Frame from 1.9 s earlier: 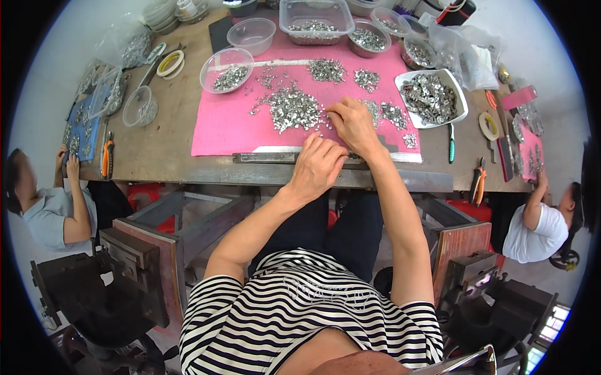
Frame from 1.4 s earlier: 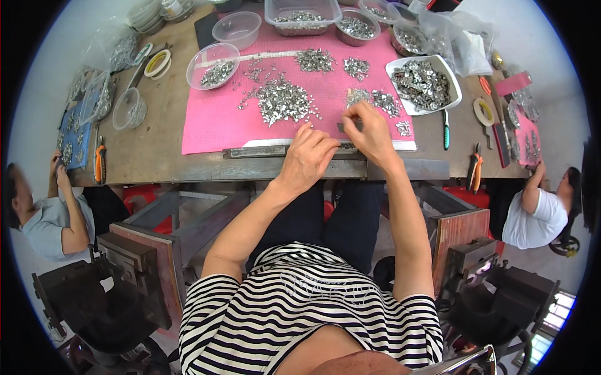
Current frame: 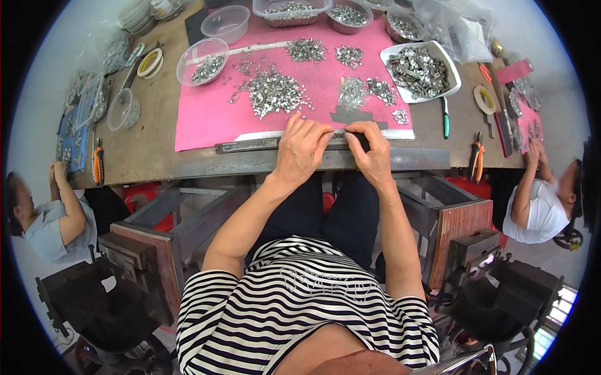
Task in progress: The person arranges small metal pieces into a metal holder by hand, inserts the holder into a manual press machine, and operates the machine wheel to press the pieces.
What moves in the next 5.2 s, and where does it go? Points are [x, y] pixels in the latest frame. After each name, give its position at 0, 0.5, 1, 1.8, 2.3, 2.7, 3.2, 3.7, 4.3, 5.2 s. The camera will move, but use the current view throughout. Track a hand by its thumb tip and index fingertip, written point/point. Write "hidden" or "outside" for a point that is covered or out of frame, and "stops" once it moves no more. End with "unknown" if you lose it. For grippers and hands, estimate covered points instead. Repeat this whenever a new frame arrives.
left hand: [328, 136]/[328, 131] [307, 136]/[303, 125] [290, 159]/[278, 150] [299, 122]/[299, 119] [307, 138]/[305, 132] [309, 142]/[307, 135] [296, 108]/[295, 105] [298, 107]/[295, 103] [293, 120]/[293, 117] [306, 134]/[308, 121]
right hand: [348, 136]/[351, 130] [352, 140]/[360, 127] [348, 156]/[361, 144] [324, 113]/[324, 107] [321, 134]/[322, 129] [321, 141]/[320, 135] [318, 102]/[317, 97] [305, 96]/[311, 93] [309, 97]/[313, 95] [330, 142]/[328, 133]

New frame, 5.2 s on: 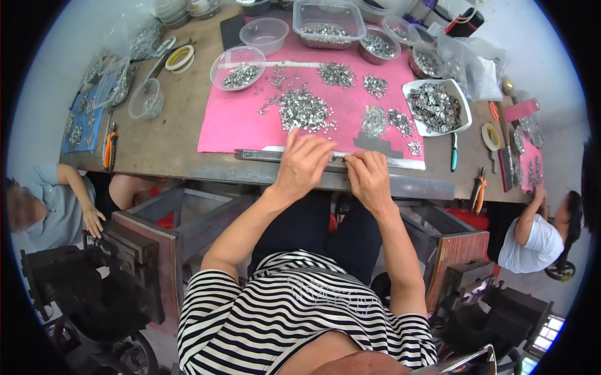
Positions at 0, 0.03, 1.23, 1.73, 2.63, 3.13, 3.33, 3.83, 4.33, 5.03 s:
left hand: [328, 155]/[331, 142] [324, 150]/[327, 136] [307, 136]/[311, 124] [312, 124]/[313, 118] [325, 142]/[324, 138] [326, 144]/[325, 139] [318, 142]/[317, 139] [317, 141]/[316, 136] [308, 135]/[308, 133] [345, 162]/[346, 156]
right hand: [349, 165]/[349, 156] [349, 165]/[348, 156] [329, 114]/[330, 111] [346, 133]/[348, 130] [351, 159]/[351, 157] [346, 114]/[345, 111] [332, 112]/[331, 102] [323, 134]/[316, 122] [330, 143]/[322, 129] [385, 160]/[383, 152]

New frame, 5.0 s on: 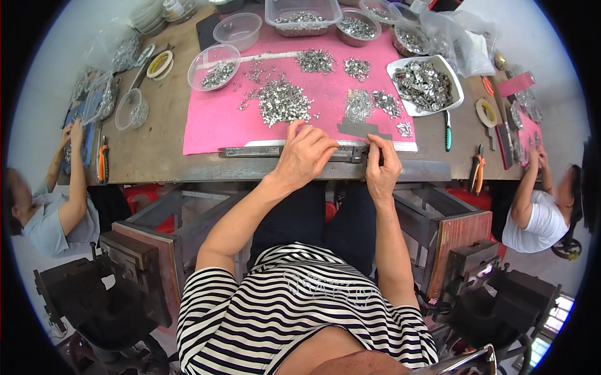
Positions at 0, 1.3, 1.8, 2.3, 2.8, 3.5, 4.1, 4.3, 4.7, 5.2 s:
left hand: [332, 150]/[332, 144] [306, 132]/[303, 109] [323, 122]/[322, 115] [324, 111]/[324, 107] [326, 94]/[325, 92] [309, 23]/[307, 19] outside [285, 8]/[285, 1] [274, 2]/outside [280, 2]/outside
right hand: [374, 144]/[371, 136] [341, 147]/[342, 140] [361, 143]/[360, 137] [354, 126]/[353, 121] [331, 112]/[338, 107] [348, 66]/[344, 61] [332, 19]/[331, 13] [324, 30]/[327, 30] [326, 58]/[325, 54] [302, 30]/[309, 22]

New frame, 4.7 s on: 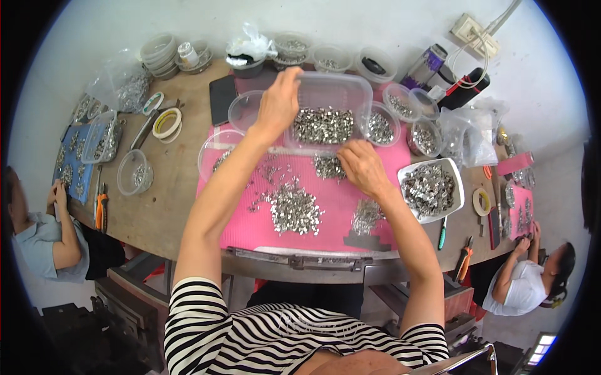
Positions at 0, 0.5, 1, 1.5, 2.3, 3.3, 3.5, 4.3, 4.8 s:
handful of small metal pieces: hidden hidden [328, 114] [328, 112] [344, 185] [342, 214] stops
left hand: [299, 85]/[301, 74] [305, 87]/[317, 62] [328, 120]/[325, 104] [312, 90]/[324, 90] [323, 152]/[341, 151] [323, 177]/[343, 165] [324, 200]/[330, 193] [323, 228]/[322, 225] [324, 246]/[322, 243]
right hand: [341, 157]/[341, 152] [321, 117]/[329, 108] [336, 106]/[332, 102] [349, 98]/[335, 93] [371, 163]/[352, 159] [371, 176]/[351, 176] [367, 201]/[361, 198] [352, 232]/[353, 230] [343, 245]/[346, 244]

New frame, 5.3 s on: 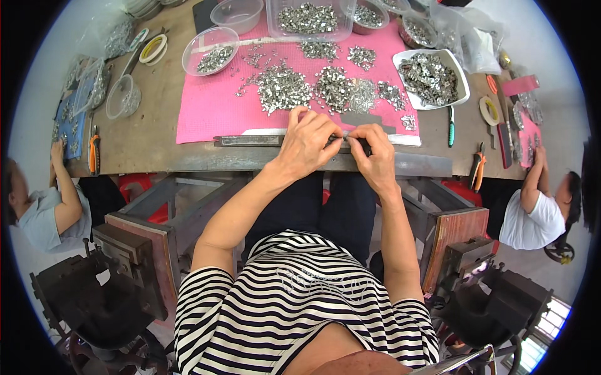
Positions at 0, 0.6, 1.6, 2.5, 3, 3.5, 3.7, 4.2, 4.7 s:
long metal holder: [289, 142] [302, 142] [289, 147] [334, 151] [323, 146] stops
left hand: [337, 140]/[336, 134] [329, 117]/[329, 114] [246, 153]/[237, 136] [336, 155]/[337, 140] [337, 157]/[339, 139] [327, 64]/[322, 63] [328, 63]/[323, 62] [328, 63]/[325, 61] [323, 62]/[318, 60]
right hand: [353, 139]/[355, 135] [348, 111]/[349, 107] [355, 142]/[357, 137] [366, 158]/[365, 152] [374, 67]/[378, 65] [369, 71]/[375, 69] [369, 71]/[376, 71] [371, 73]/[376, 72] [373, 74]/[377, 73]

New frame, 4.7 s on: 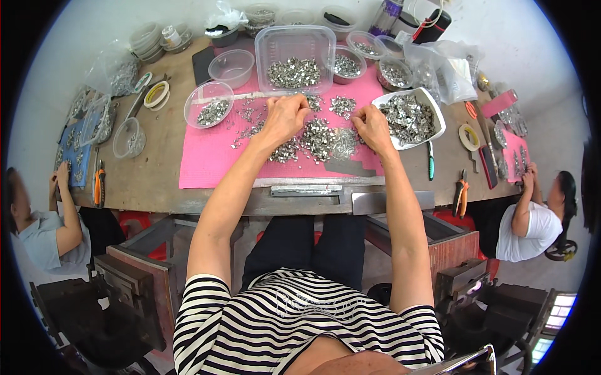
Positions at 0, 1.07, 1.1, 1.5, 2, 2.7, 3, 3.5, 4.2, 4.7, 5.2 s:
left hand: [308, 112]/[304, 110] [315, 167]/[313, 164] [314, 167]/[312, 164] [316, 167]/[315, 164] [321, 180]/[321, 178] [324, 190]/[324, 186] [323, 191]/[322, 188] [269, 166]/[267, 150] [241, 149]/[242, 138] [242, 145]/[242, 130] [243, 143]/[241, 125]
right hand: [354, 119]/[359, 118] [345, 177]/[347, 174] [342, 180]/[345, 178] [335, 187]/[338, 185] [334, 190]/[336, 186] [346, 185]/[343, 180] [354, 163]/[356, 160] [348, 170]/[349, 168] [333, 187]/[335, 185] stops

